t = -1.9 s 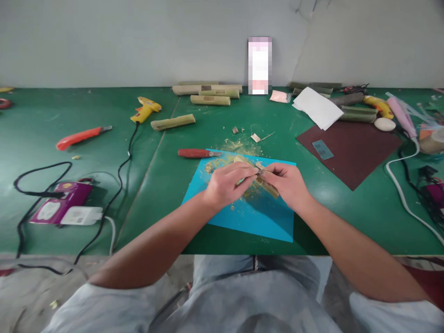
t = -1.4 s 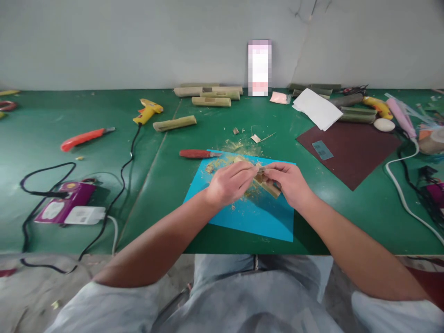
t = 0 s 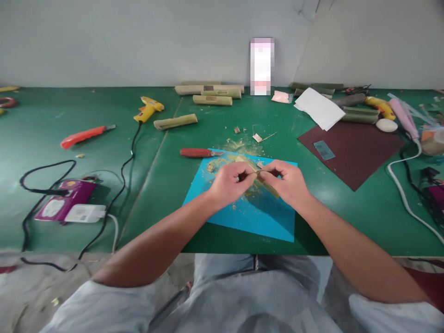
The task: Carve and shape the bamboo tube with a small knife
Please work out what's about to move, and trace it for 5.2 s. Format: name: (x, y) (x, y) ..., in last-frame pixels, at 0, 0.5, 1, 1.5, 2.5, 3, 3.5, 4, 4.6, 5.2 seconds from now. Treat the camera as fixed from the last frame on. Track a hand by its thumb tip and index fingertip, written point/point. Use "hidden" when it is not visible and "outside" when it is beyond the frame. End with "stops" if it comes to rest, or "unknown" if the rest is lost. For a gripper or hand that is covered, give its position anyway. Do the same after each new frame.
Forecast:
short notched green bamboo tube: (262, 179) (260, 176) (258, 174) stops
small thin dark blade: (258, 171) (239, 160) (237, 160) (239, 164) (248, 173) (249, 174) (248, 174) (249, 174) (249, 171) (239, 156)
left hand: (256, 174)/(252, 182) (244, 162)/(243, 166) (240, 159)/(243, 158) (242, 164)/(246, 162) (245, 165)/(248, 168) (247, 166)/(248, 170) (247, 167)/(249, 169) (247, 166)/(248, 169) (253, 175)/(257, 176) (245, 162)/(246, 166)
right hand: (262, 173)/(264, 178) (261, 177)/(266, 177) (265, 185)/(271, 186) stops

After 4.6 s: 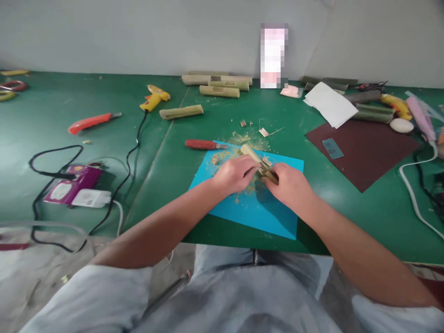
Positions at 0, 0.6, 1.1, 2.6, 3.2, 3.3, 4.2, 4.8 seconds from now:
small thin dark blade: (253, 167) (243, 152) (242, 151) (253, 168) (253, 171) (260, 166) stops
left hand: (257, 171)/(261, 173) (249, 158)/(249, 162) (250, 158)/(251, 162) (255, 167)/(260, 166) stops

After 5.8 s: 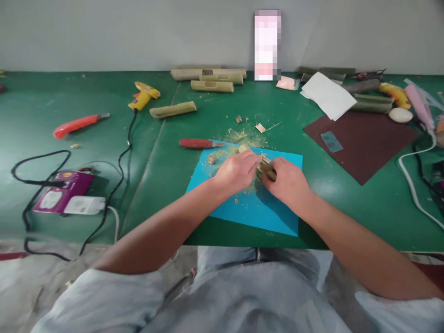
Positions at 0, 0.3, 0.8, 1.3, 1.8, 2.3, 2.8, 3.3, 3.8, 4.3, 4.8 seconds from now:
small thin dark blade: (257, 163) (256, 162) (250, 165) (252, 165) (252, 156) (243, 164) (246, 157) (243, 155) (241, 154) (235, 152) (244, 163)
left hand: (254, 164)/(259, 165) (253, 164)/(258, 165) (253, 164)/(258, 164) (253, 163)/(258, 165) (249, 160)/(255, 160) (247, 159)/(253, 160) (246, 157)/(252, 158) (244, 155)/(249, 155) (242, 153)/(246, 153) (239, 150)/(242, 150) (241, 158)/(247, 156)

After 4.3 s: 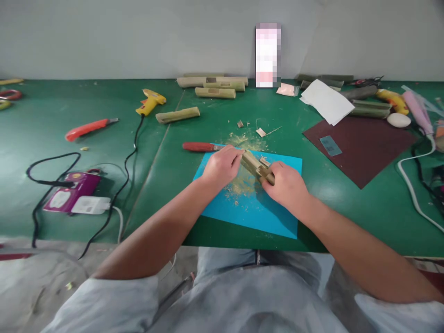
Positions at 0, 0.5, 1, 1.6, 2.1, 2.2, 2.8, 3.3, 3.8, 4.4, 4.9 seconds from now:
small thin dark blade: (238, 155) (246, 166) (249, 166) (244, 163) (249, 170) (241, 158) (241, 156) (240, 156) (241, 156) (251, 168) (250, 168)
left hand: (241, 154)/(245, 153) (244, 161)/(249, 159) (245, 163)/(251, 163) (245, 161)/(252, 159) (249, 165)/(254, 164) stops

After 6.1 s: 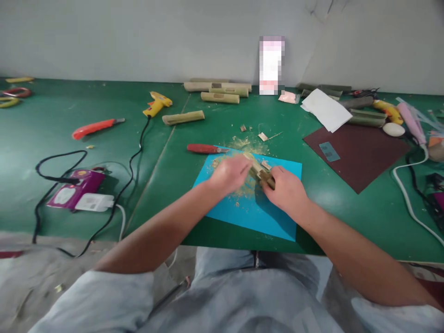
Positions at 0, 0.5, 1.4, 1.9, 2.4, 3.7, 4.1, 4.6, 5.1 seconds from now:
small thin dark blade: (248, 166) (249, 167) (255, 172) (247, 164) (246, 161) (252, 171) (241, 155) (240, 159) (243, 162)
left hand: (249, 166)/(253, 167) (249, 165)/(252, 167) (256, 174)/(261, 174) (249, 163)/(253, 162) (249, 165)/(252, 166) stops

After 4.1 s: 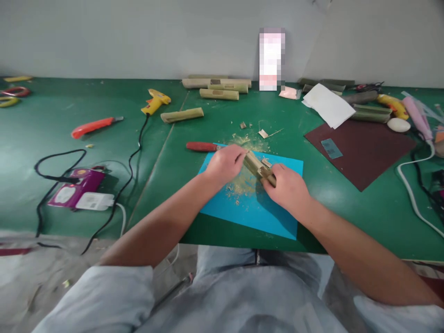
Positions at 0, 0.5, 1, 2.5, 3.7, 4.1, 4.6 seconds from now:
small thin dark blade: (241, 154) (240, 158) (243, 161) (240, 155) (254, 173) (245, 155) (244, 160)

